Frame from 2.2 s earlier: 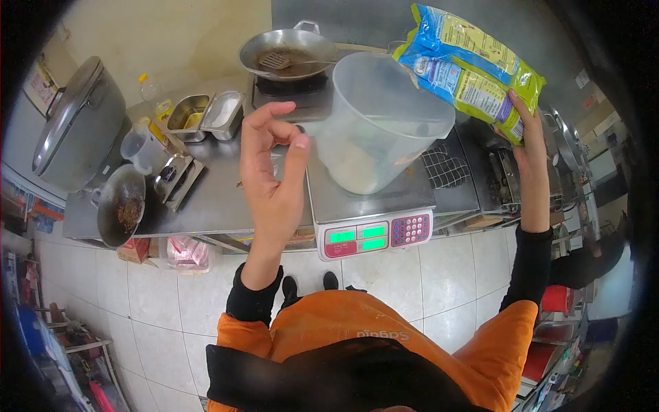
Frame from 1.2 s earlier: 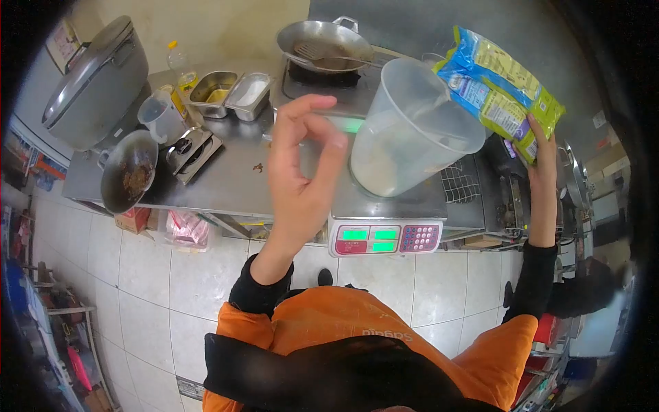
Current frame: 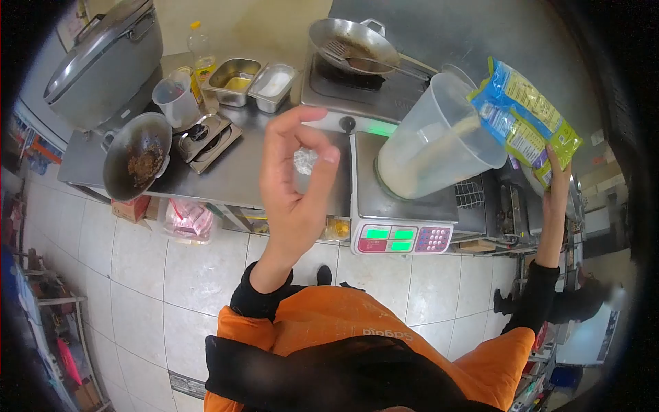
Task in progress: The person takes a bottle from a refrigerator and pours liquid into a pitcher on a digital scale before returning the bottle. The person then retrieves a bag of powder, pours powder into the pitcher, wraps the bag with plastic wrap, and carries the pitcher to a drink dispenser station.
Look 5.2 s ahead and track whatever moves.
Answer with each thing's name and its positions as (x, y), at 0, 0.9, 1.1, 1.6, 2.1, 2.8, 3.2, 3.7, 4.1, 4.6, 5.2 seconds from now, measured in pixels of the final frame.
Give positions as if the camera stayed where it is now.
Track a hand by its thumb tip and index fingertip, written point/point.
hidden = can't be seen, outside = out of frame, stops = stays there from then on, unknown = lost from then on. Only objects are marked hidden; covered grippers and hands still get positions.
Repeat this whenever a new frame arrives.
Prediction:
green and blue powder bag: (523, 118) (538, 138) (552, 150) (546, 163) (542, 143) (547, 193) (300, 310) (141, 342) (71, 366) (45, 350) (29, 294)
left hand: (333, 153)/(319, 115) (262, 217)/(251, 187) (272, 280)/(259, 254) (262, 372)/(256, 363) (240, 366)/(234, 358) (269, 363)/(266, 354) (238, 344)/(234, 330) (115, 337)/(116, 326) (74, 371)/(72, 370) unknown
right hand: (549, 146)/(553, 141) (549, 168)/(537, 157) (557, 185)/(542, 164) (556, 190)/(560, 185) (549, 164)/(565, 168) (547, 225)/(533, 205) (339, 333)/(311, 323) (161, 345)/(160, 359) (148, 305)/(154, 308) (94, 308)/(91, 296) (36, 295)/(37, 292)

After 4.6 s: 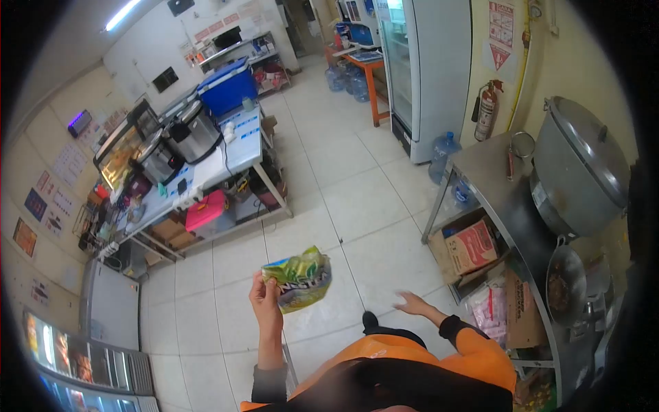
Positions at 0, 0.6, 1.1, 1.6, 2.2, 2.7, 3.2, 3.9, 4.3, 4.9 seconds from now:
green and blue powder bag: (299, 280) (338, 191) (407, 298) outside outside hidden hidden hidden hidden hidden
left hand: (274, 275)/(277, 271) (326, 190)/(321, 173) (407, 285)/(414, 283) outside unknown
right hand: (398, 311)/(401, 295) (346, 207)/(349, 205) (406, 305)/(416, 310) outside unknown

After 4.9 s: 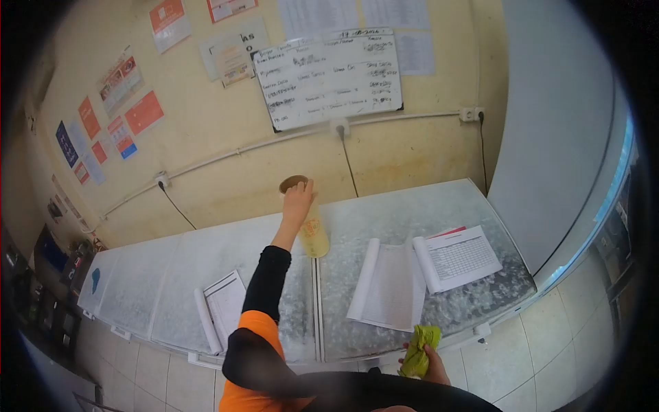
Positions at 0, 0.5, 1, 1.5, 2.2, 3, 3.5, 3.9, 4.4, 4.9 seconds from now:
green and blue powder bag: (419, 351) (387, 300) (395, 314) (381, 308) (349, 300) (288, 303) (283, 298) (301, 325) (292, 331) (282, 321)
yellowish roll of plastic wrap: (308, 219) (311, 308) (306, 333) (305, 334) (312, 345) stops
left hand: (316, 197)/(311, 183) (351, 313)/(349, 313) (350, 322)/(352, 313) (335, 296)/(335, 296) (251, 339)/(250, 327) (270, 339)/(272, 332) (274, 318)/(271, 314) (274, 320)/(271, 316) (284, 332)/(285, 329) (284, 333)/(285, 319)
right hand: (428, 347)/(415, 339) (399, 292)/(388, 287) (406, 306)/(397, 302) (385, 301)/(378, 295) (351, 294)/(343, 295) (284, 306)/(288, 295) (285, 303)/(287, 293) (308, 318)/(288, 323) (291, 327)/(293, 328) (282, 325)/(287, 315)

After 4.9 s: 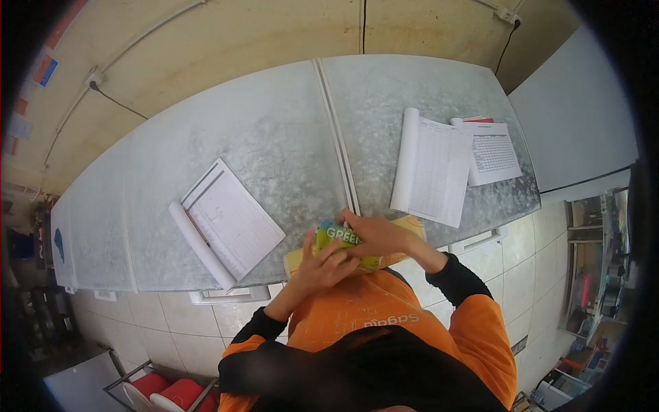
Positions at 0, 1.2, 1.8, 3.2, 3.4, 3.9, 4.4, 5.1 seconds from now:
green and blue powder bag: (343, 244) (371, 223) (353, 240) (360, 238) (359, 240) (360, 234) (366, 237) (365, 240)
yellowish roll of plastic wrap: (355, 250) (367, 244) (367, 248) (368, 249) (369, 249) (377, 253) (386, 256) (383, 252)
left hand: (347, 260)/(356, 245) (359, 224)/(356, 209) (355, 220)/(361, 228) (352, 251)/(353, 227) (352, 253)/(352, 230) (354, 241)/(353, 232) (359, 240)/(357, 236) (361, 242)/(358, 236)
right hand: (346, 252)/(343, 230) (396, 247)/(398, 239) (377, 248)/(358, 215) (412, 256)/(413, 250) (417, 258)/(418, 251) (425, 251)/(425, 243) (440, 246)/(445, 243) (451, 250)/(447, 244)

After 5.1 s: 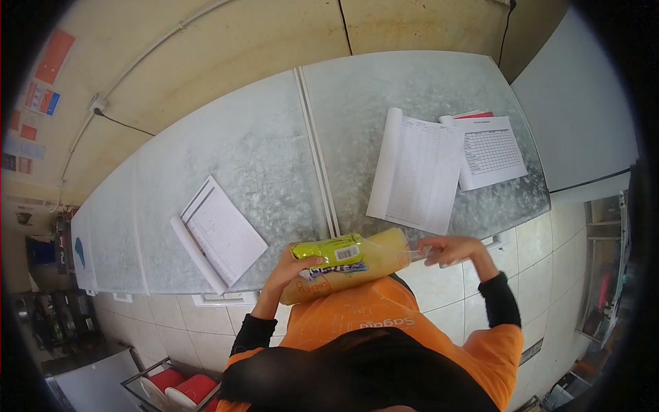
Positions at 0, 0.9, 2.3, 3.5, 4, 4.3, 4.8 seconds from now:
green and blue powder bag: (328, 255) (349, 274) (430, 286) (474, 270) (403, 261) (396, 252) (384, 286)
yellowish roll of plastic wrap: (345, 269) (334, 256) (352, 266) (295, 279) (306, 270) (310, 274) (309, 260)
left hand: (322, 258)/(323, 252) (335, 292)/(334, 270) (306, 243)/(289, 242) (264, 207)/(263, 223) (293, 204)/(287, 205) (336, 230)/(334, 218) (339, 226)/(338, 222)
right hand: (425, 266)/(421, 259) (353, 293)/(340, 271) (442, 284)/(413, 276) (499, 276)/(483, 230) (417, 242)/(391, 242) (405, 235)/(380, 233) (399, 272)/(370, 259)

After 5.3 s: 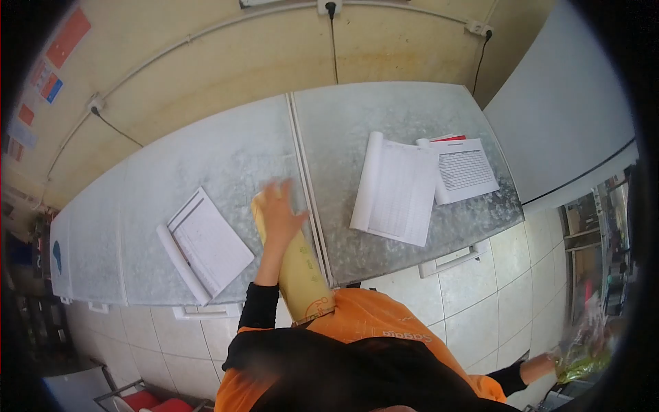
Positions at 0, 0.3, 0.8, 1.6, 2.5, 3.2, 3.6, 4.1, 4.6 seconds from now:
green and blue powder bag: (583, 360) (530, 330) (509, 325) (550, 378) outside hidden outside outside hidden
yellowish roll of plastic wrap: (293, 257) (289, 247) (278, 206) hidden hidden hidden hidden hidden hidden
left hand: (307, 211)/(298, 194) (274, 185)/(259, 182) (233, 172)/(226, 196) (560, 356)/(560, 339) unknown
right hand: (556, 325)/(553, 293) (548, 327)/(548, 297) (521, 329)/(518, 310) (552, 382)/(553, 374) outside unknown

